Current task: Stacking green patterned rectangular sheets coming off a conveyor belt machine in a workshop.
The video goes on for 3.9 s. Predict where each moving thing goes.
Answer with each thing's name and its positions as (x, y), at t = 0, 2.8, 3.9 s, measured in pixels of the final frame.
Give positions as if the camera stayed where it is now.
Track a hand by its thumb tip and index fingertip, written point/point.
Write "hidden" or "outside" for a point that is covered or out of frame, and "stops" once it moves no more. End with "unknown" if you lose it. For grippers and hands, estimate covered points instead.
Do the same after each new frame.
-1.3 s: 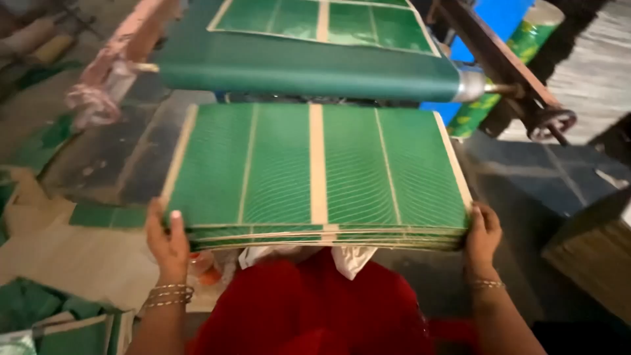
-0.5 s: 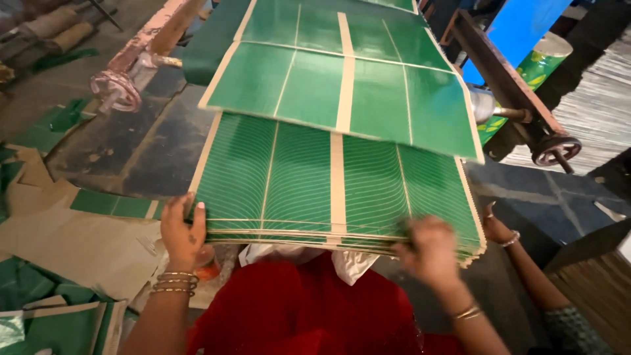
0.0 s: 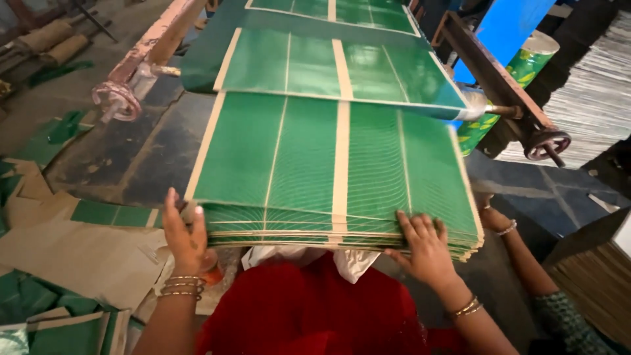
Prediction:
stack of green patterned sheets: (340, 182) outside outside
stack of green patterned sheets: hidden (337, 204) (326, 191)
left hand: (198, 207)/(175, 189) (212, 217)/(213, 213) unknown
right hand: (386, 251)/(401, 208) (469, 237)/(464, 240) (462, 247)/(466, 238)

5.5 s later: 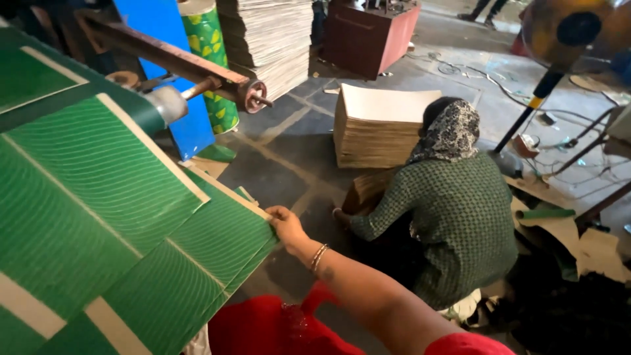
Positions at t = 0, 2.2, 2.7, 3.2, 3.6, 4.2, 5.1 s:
stack of green patterned sheets: (108, 311) (123, 309) (104, 303) (119, 277) (118, 285) (118, 283) (124, 292)
right hand: (269, 217)/(264, 213) (268, 197)/(272, 196) (266, 199)/(266, 196) (268, 199)/(279, 191) (275, 197)/(274, 197) (270, 204)/(264, 197) (267, 198)/(264, 191)

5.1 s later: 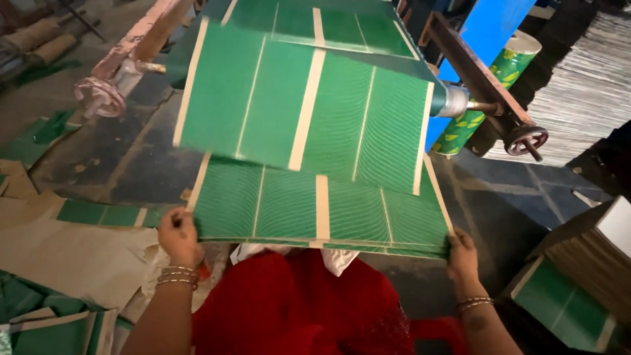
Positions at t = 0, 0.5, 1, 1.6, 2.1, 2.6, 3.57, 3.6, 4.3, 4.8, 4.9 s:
stack of green patterned sheets: (321, 202) (310, 191) (318, 194) (317, 194) (321, 197) (312, 193) (317, 190) (317, 190) (316, 198) (314, 190) (314, 190)
left hand: (186, 212)/(181, 211) (169, 216)/(172, 214) (170, 217)/(172, 216) (175, 212)/(176, 205) (177, 207)/(185, 210) (162, 210)/(164, 207) (169, 218)/(168, 215) (168, 216)/(164, 213) (160, 212)/(176, 208) (171, 221)/(172, 211) (170, 219)/(171, 210)
right hand: (452, 234)/(452, 227) (452, 230)/(450, 229) (468, 232)/(450, 233) (461, 231)/(453, 226) (483, 231)/(458, 229) (466, 228)/(453, 234) (477, 228)/(458, 222) (470, 227)/(456, 223) (458, 224)/(452, 226) (453, 228)/(451, 220) (454, 229)/(450, 221)

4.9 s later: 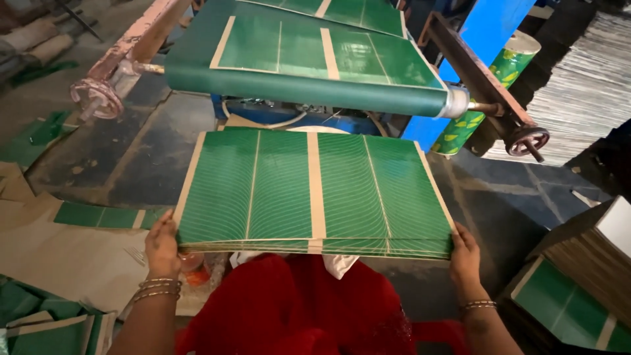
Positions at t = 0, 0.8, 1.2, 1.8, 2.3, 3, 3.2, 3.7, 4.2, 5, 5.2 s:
stack of green patterned sheets: (315, 192) (316, 205) (321, 189) (318, 200) (325, 194) (320, 193) (318, 193) (317, 215) (321, 196) (319, 192) (320, 190)
left hand: (171, 221)/(172, 211) (173, 210)/(171, 207) (179, 210)/(183, 205) (181, 212)/(178, 207) (217, 209)/(193, 192) (221, 240)/(219, 219) (230, 244)/(216, 205) (165, 216)/(164, 213) (179, 219)/(177, 212) (178, 220)/(175, 209) (179, 221)/(175, 208)
right hand: (455, 232)/(451, 224) (459, 229)/(458, 228) (457, 230)/(455, 224) (458, 231)/(457, 229) (461, 225)/(460, 221) (462, 230)/(471, 231) (457, 232)/(456, 232) (479, 230)/(463, 235) (457, 231)/(454, 232) (454, 233)/(454, 226) (455, 232)/(454, 226)

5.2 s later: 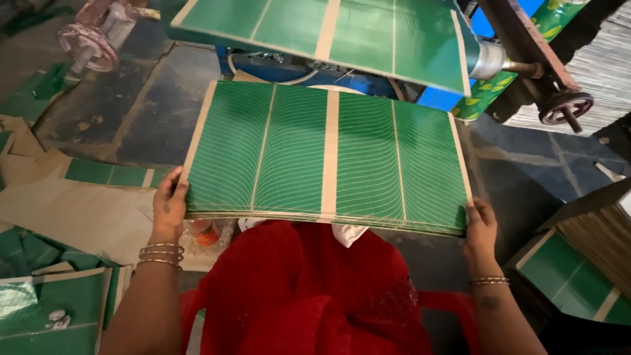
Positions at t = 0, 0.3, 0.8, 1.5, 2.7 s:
stack of green patterned sheets: (330, 156) (330, 161) (330, 157) (332, 173) (333, 153)
left hand: (185, 182)/(181, 169) (188, 180)/(181, 169) (157, 172)/(167, 163) (183, 176)/(158, 155) (175, 172)/(166, 155)

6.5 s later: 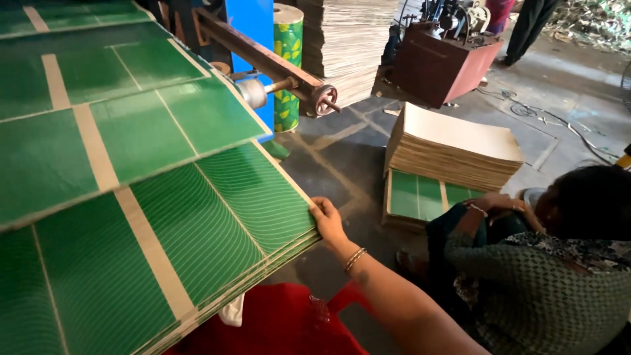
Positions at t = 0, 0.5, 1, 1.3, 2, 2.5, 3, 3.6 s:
right hand: (312, 207)/(309, 203) (315, 200)/(317, 194) (310, 206)/(307, 201) (310, 197)/(308, 193) (309, 195)/(305, 192) (314, 189)/(314, 185) (310, 193)/(310, 190) (314, 191)/(311, 189)

